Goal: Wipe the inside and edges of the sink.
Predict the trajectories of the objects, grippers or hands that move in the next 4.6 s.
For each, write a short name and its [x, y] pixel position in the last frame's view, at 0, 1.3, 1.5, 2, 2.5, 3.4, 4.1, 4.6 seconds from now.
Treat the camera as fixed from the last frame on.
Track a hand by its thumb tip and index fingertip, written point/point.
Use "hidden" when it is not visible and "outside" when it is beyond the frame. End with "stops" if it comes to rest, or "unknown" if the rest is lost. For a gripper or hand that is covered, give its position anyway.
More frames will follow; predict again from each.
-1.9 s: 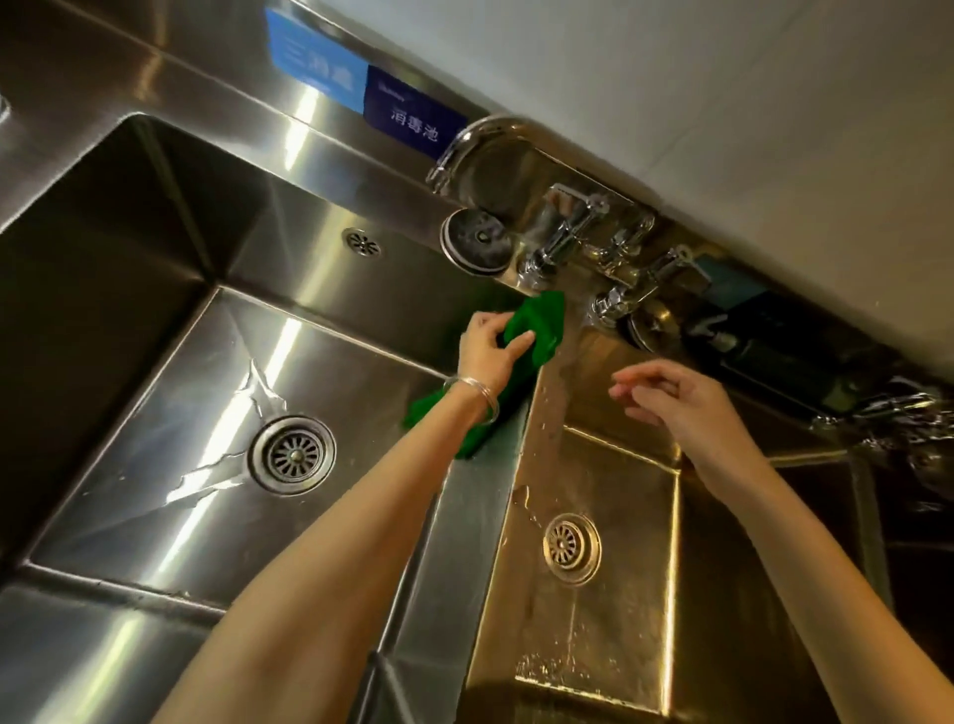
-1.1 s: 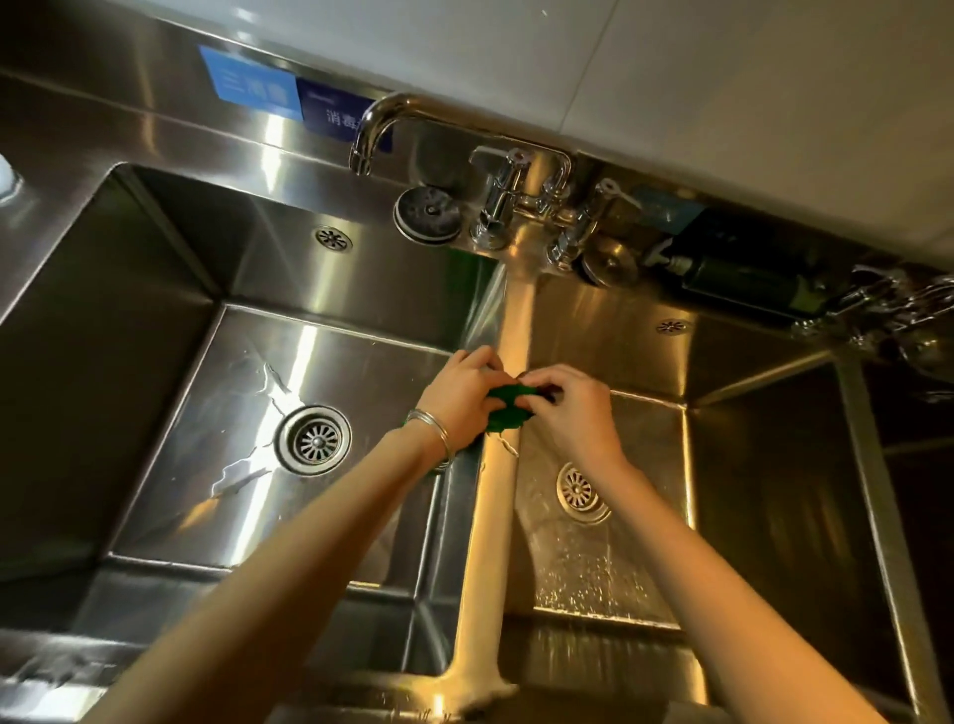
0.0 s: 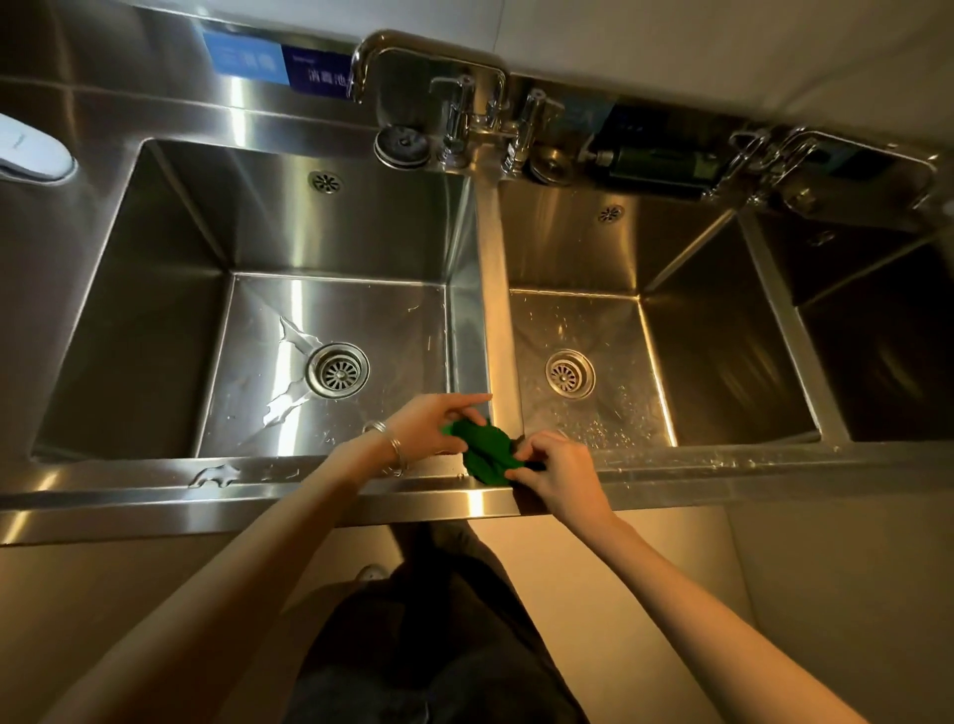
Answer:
green cleaning cloth: [486, 452] [53, 471] [75, 473] [346, 468] [428, 470] [371, 473] [420, 431] [448, 334]
left hand: [466, 444]/[489, 397] [29, 558]/[1, 497] [32, 555]/outside [206, 532]/[202, 475] [249, 520]/[252, 467] [231, 530]/[252, 474] [390, 414]/[373, 370] [435, 328]/[444, 304]
right hand: [506, 474]/[516, 461] [51, 492]/[47, 460] [61, 488]/[46, 459] [352, 485]/[335, 463] [448, 501]/[435, 477] [368, 488]/[366, 461] [423, 418]/[412, 395] [463, 311]/[454, 290]

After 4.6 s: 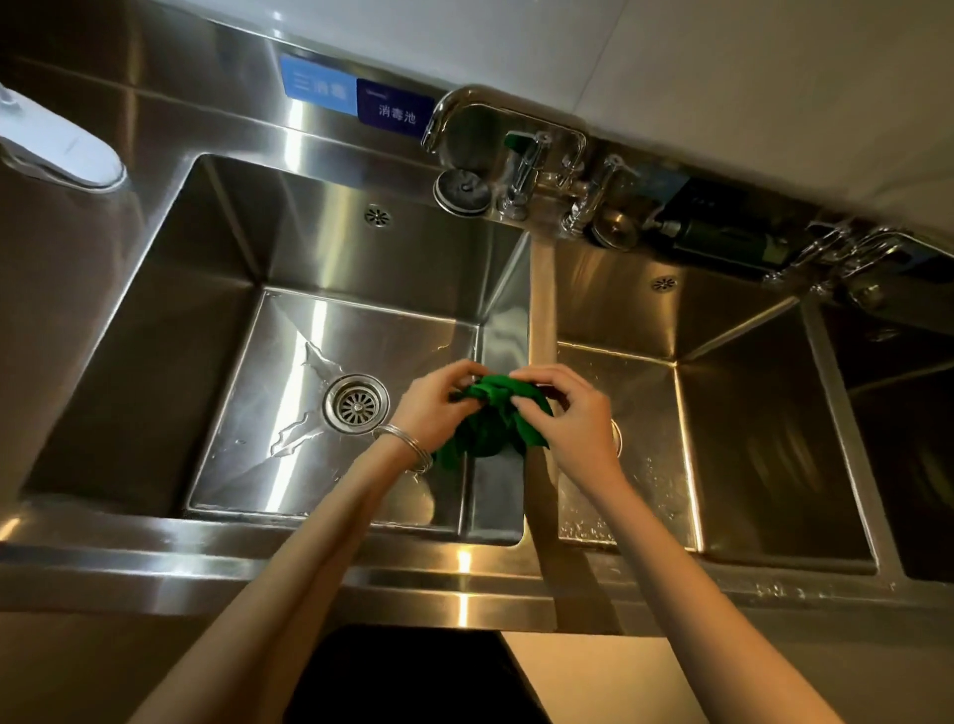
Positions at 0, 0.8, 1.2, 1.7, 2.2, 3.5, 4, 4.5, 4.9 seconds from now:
green cleaning cloth: [495, 415] [495, 307] [497, 320] [484, 319] [490, 423] [472, 490] [467, 489] [458, 478] [463, 397]
left hand: [479, 402]/[492, 378] [525, 288]/[516, 289] [524, 315]/[516, 318] [520, 322]/[503, 314] [520, 425]/[512, 397] [502, 525]/[495, 502] [488, 499]/[490, 491] [479, 465]/[478, 475] [490, 374]/[488, 377]
right hand: [516, 395]/[510, 372] [540, 331]/[540, 277] [534, 311]/[533, 259] [529, 308]/[523, 251] [521, 378]/[516, 380] [523, 463]/[520, 455] [525, 445]/[516, 434] [509, 383]/[500, 378] [521, 342]/[508, 327]

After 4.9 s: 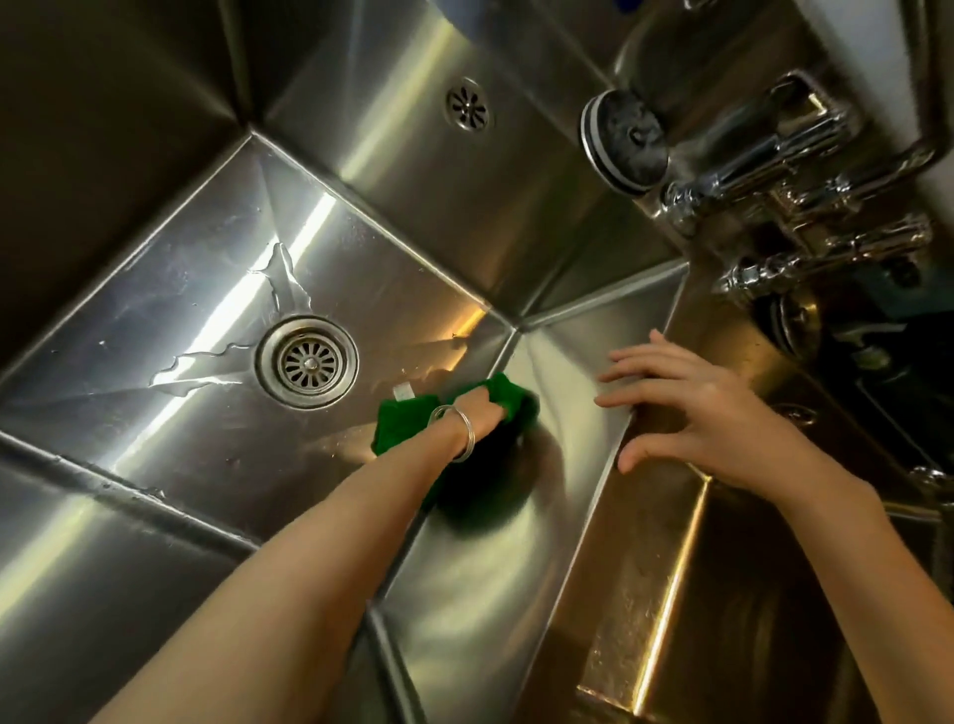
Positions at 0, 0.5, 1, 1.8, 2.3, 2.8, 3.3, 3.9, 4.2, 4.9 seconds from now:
green cleaning cloth: [455, 419] [479, 354] [514, 316] [464, 284] [376, 205] [314, 104] [356, 215] [271, 116] [334, 211] [387, 187]
left hand: [505, 410]/[499, 408] [551, 337]/[530, 329] [603, 270]/[591, 285] [464, 279]/[456, 255] [386, 140]/[394, 92] outside outside/[2, 45] outside/[12, 72] outside/[10, 87] [6, 153]/[98, 90]
right hand: [611, 458]/[589, 400] [608, 451]/[583, 389] [610, 451]/[585, 381] [552, 392]/[551, 272] [382, 211]/[417, 149] [311, 90]/[335, 31] [331, 178]/[333, 178] [261, 41]/[275, 58] [352, 180]/[352, 173] [409, 153]/[405, 138]

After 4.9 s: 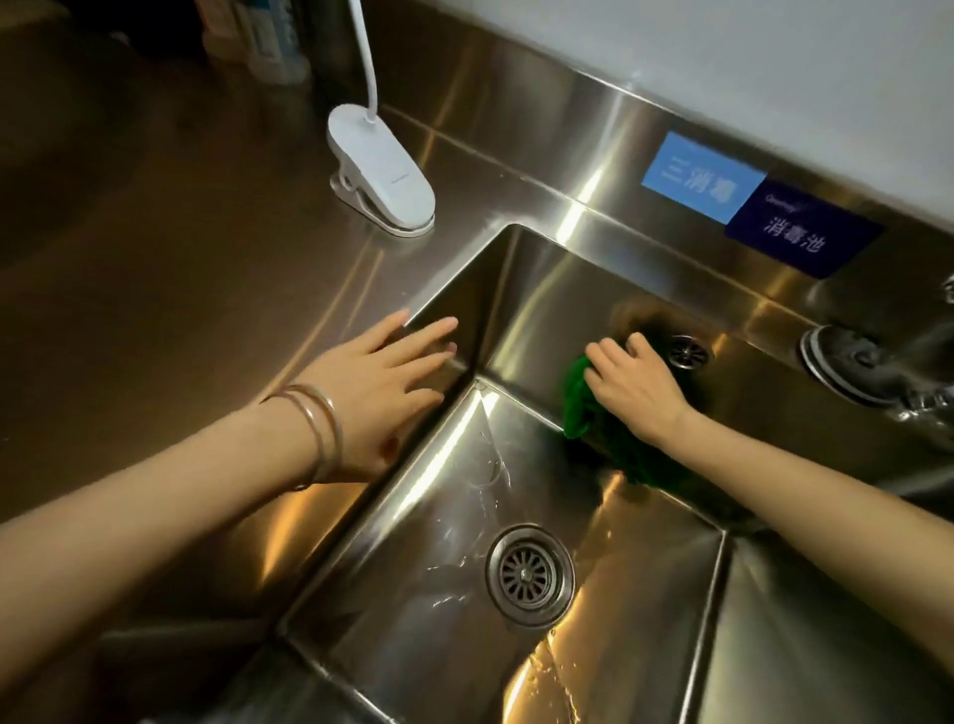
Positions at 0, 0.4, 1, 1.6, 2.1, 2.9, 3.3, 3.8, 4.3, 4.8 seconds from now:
green cleaning cloth: [608, 415] [558, 407] [551, 423] [513, 468] [482, 451] [449, 483] [415, 583] [421, 663] [227, 656] [208, 690]
left hand: [414, 437]/[458, 388] [445, 355]/[444, 341] [429, 406]/[402, 404] [408, 453]/[400, 446] [404, 454]/[387, 448] [402, 453]/[385, 449] [350, 587]/[330, 591] [240, 693]/[215, 708] [111, 669]/[165, 616] [72, 670]/[193, 583]
right hand: [624, 387]/[622, 378] [572, 379]/[572, 368] [574, 416]/[568, 399] [524, 442]/[518, 415] [473, 457]/[460, 424] [414, 500]/[418, 481] [361, 648]/[365, 597] [406, 702]/[382, 673] [249, 681]/[186, 611] [172, 710]/[171, 624]

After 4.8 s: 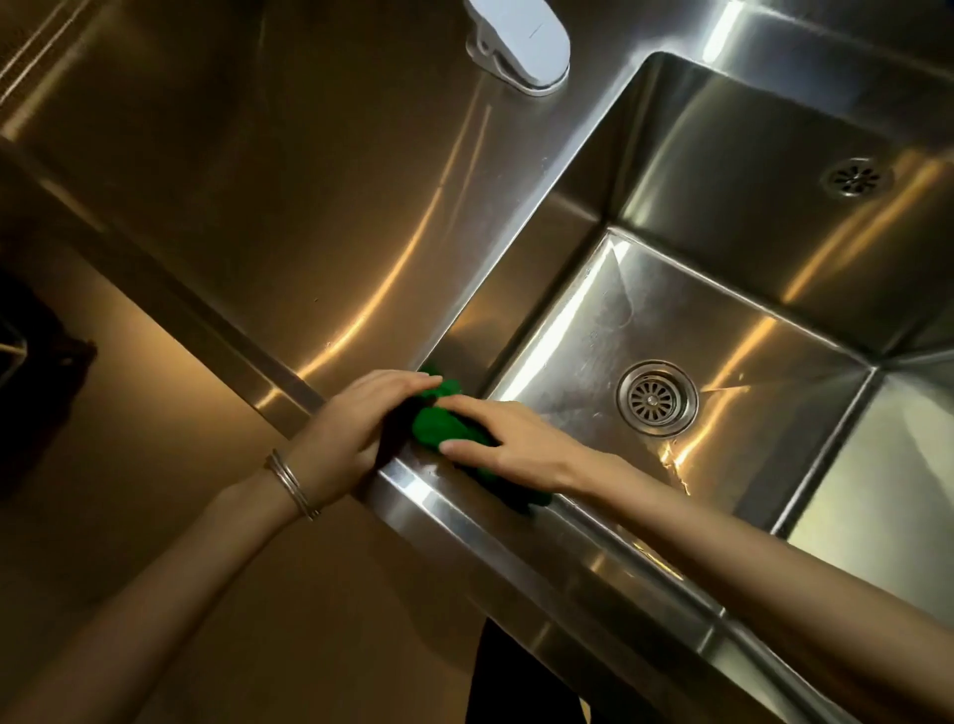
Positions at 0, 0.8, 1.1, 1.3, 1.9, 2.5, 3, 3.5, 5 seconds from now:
green cleaning cloth: [455, 434] [446, 441] [514, 513] [454, 450] [579, 556] [627, 599] [773, 620] [590, 489] [555, 439]
left hand: [400, 411]/[439, 378] [338, 419]/[393, 370] [361, 444]/[408, 407] [360, 458]/[396, 408] [280, 511]/[326, 446] [457, 487]/[464, 454] [556, 489]/[521, 465] [577, 496]/[574, 468] [553, 481]/[528, 492]
right hand: [441, 439]/[426, 402] [414, 484]/[418, 459] [506, 556]/[501, 527] [412, 484]/[419, 463] [553, 600]/[544, 552] [628, 661]/[606, 604] [740, 615]/[706, 555] [587, 510]/[572, 477] [559, 426]/[560, 390]

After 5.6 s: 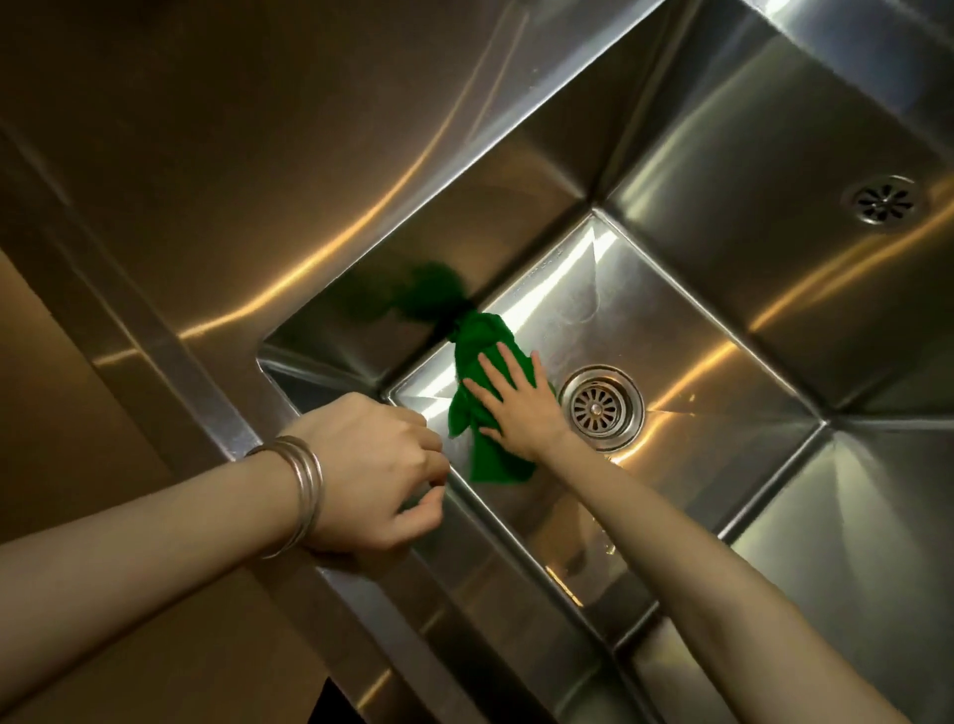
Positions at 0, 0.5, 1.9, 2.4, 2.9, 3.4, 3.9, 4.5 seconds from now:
green cleaning cloth: [489, 394] [570, 269] [464, 434] [509, 373] [513, 373] [492, 410] [599, 529] [668, 370]
right hand: [475, 425]/[466, 373] [550, 276]/[582, 222] [471, 438]/[460, 396] [485, 389]/[500, 335] [498, 410]/[480, 370] [480, 488]/[458, 458] [609, 580]/[568, 556] [660, 363]/[658, 324]

